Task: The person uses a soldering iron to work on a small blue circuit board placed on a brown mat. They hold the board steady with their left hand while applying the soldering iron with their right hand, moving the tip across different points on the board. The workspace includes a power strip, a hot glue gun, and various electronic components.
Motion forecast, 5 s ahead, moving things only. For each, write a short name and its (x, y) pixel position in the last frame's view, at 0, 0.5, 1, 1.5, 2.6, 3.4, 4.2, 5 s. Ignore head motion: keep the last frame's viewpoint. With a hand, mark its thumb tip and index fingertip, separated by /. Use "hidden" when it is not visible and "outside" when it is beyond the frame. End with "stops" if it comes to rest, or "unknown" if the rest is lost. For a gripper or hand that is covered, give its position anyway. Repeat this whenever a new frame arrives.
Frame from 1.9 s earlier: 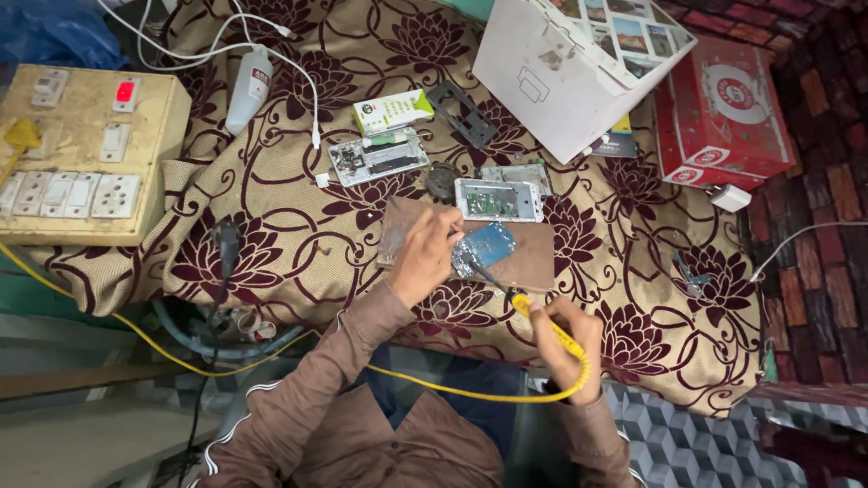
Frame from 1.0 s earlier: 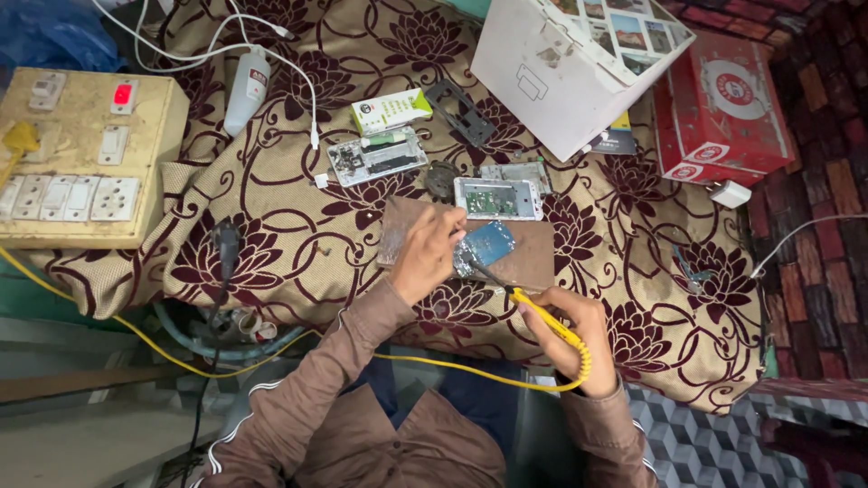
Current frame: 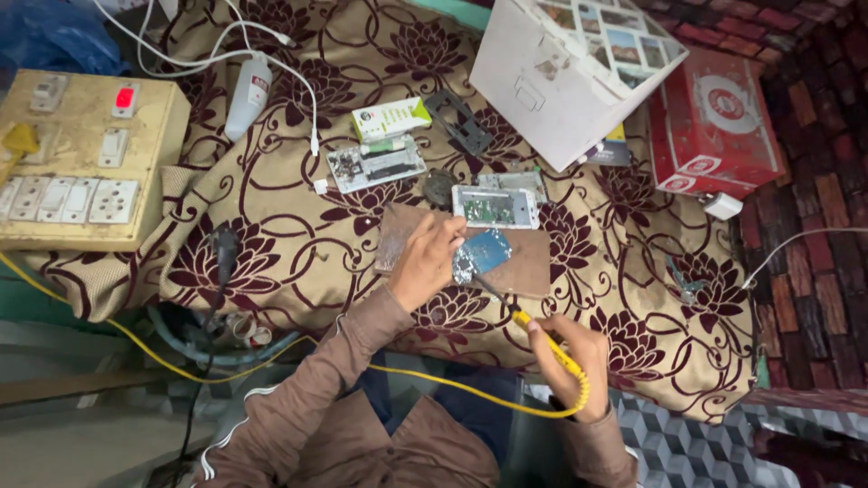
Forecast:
yellow soldering iron: (525, 321) (522, 308) (516, 303) (529, 292) (530, 290) (537, 319) (526, 311) (538, 294)
right hand: (533, 325)/(536, 326) (530, 304)/(540, 325) (515, 314)/(520, 312) (539, 283)/(550, 308) (542, 293)/(544, 296) (549, 334)/(551, 318) (540, 312)/(539, 316) (554, 287)/(552, 303)

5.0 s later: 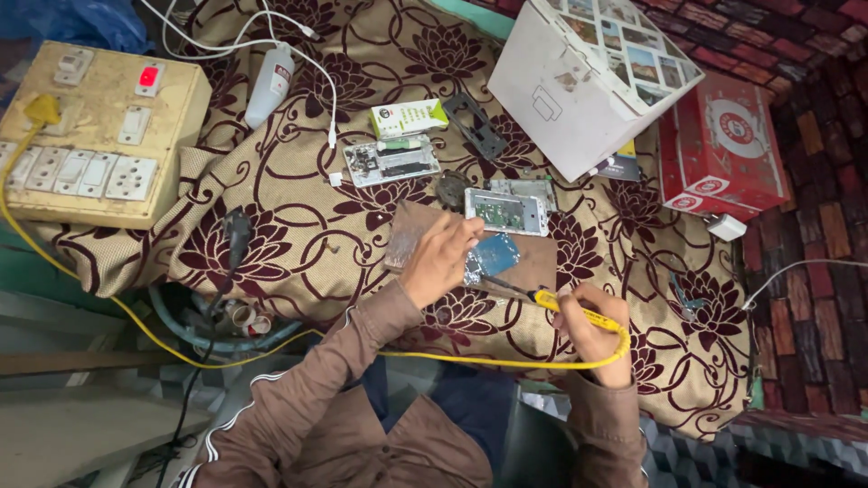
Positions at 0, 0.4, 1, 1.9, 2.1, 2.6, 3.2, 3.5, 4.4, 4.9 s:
yellow soldering iron: (545, 300) (538, 305) (533, 308) (517, 314) (511, 320) (501, 325) (523, 312) (515, 318) (522, 315) (535, 310)
right hand: (562, 293)/(559, 309) (549, 310)/(549, 311) (540, 314)/(541, 317) (525, 319)/(525, 322) (513, 325)/(517, 323) (499, 339)/(505, 330) (531, 312)/(534, 328) (514, 332)/(518, 322) (527, 325)/(531, 321) (551, 306)/(544, 327)

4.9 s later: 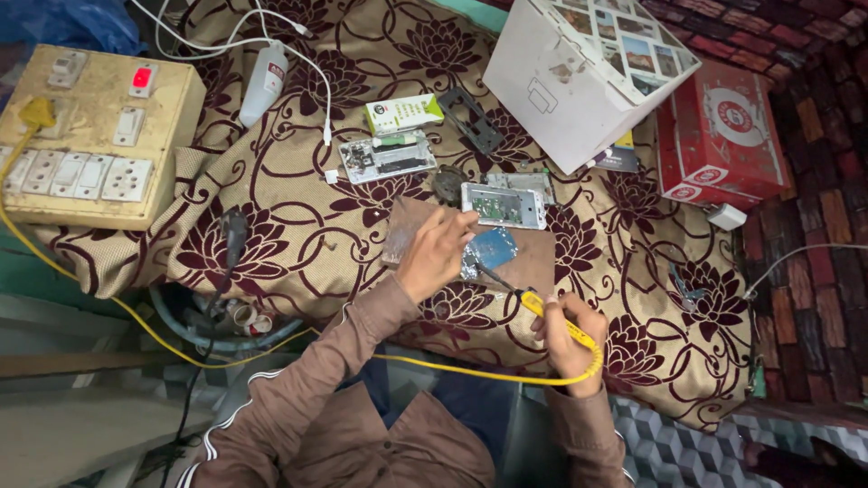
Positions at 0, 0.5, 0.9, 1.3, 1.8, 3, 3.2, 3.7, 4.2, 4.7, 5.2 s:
yellow soldering iron: (533, 302) (522, 306) (513, 309) (510, 314) (521, 302) stops
left hand: (459, 239)/(472, 218) (460, 238)/(473, 214) (460, 240)/(474, 215) (464, 236)/(474, 216) (455, 240)/(472, 217) (459, 236)/(467, 215) (456, 235)/(468, 214) (455, 234)/(465, 216) (455, 230)/(455, 202) (453, 236)/(467, 208) (456, 234)/(466, 211)
right hand: (549, 298)/(542, 318) (526, 315)/(531, 320) (517, 315)/(520, 322) (510, 325)/(515, 317) (533, 300)/(534, 315) (521, 321)/(524, 316) (520, 320)/(523, 315) (521, 320)/(525, 313) (529, 305)/(529, 318) (524, 314)/(526, 309) (531, 307)/(531, 315)

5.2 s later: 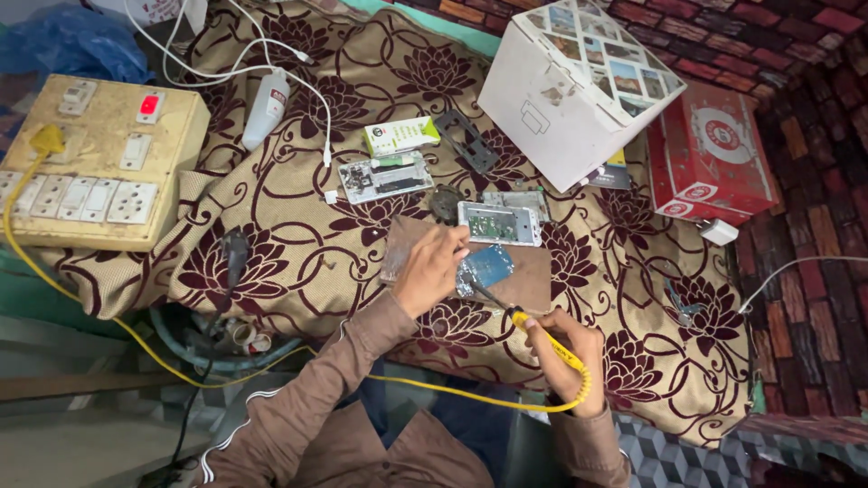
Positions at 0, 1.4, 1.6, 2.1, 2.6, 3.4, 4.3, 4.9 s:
yellow soldering iron: (522, 320) (521, 315) (518, 310) (520, 306) (509, 329) (477, 333) (503, 337) (513, 327)
right hand: (531, 324)/(531, 332) (526, 320)/(525, 326) (525, 314)/(523, 319) (529, 308)/(528, 319) (512, 336)/(515, 332) (470, 346)/(478, 346) (501, 351)/(507, 345) (520, 331)/(523, 338)

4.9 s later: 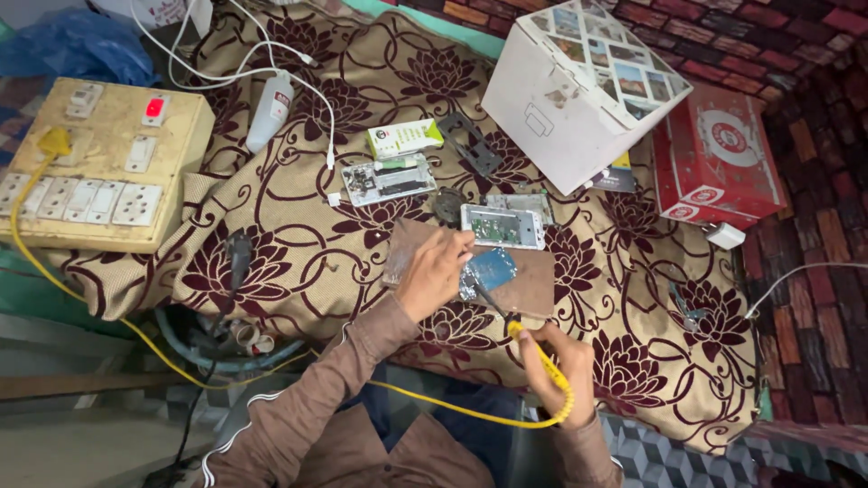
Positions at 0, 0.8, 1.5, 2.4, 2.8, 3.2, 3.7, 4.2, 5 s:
yellow soldering iron: (517, 331) (529, 316) stops
right hand: (523, 335)/(526, 343) (537, 319)/(537, 330) (532, 342)/(537, 323) (549, 311)/(550, 329) (539, 319)/(544, 326) (534, 330)/(540, 326) (546, 319)/(548, 317) (530, 327)/(535, 329) (535, 317)/(540, 330)

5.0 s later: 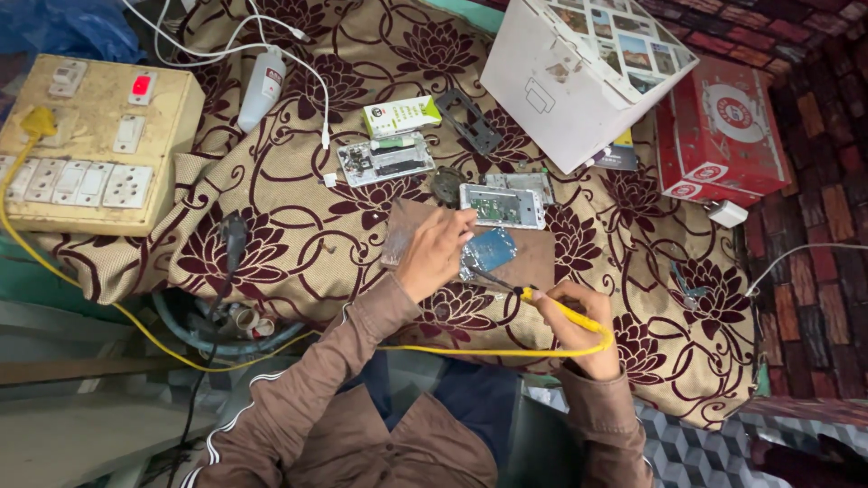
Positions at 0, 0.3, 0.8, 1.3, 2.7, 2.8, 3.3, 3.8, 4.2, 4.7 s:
right hand: (536, 298)/(541, 311) (534, 303)/(538, 309) (555, 290)/(553, 302) (550, 291)/(549, 302) (538, 286)/(541, 297) (539, 289)/(543, 301) (543, 304)/(545, 310) (541, 288)/(550, 304) stops

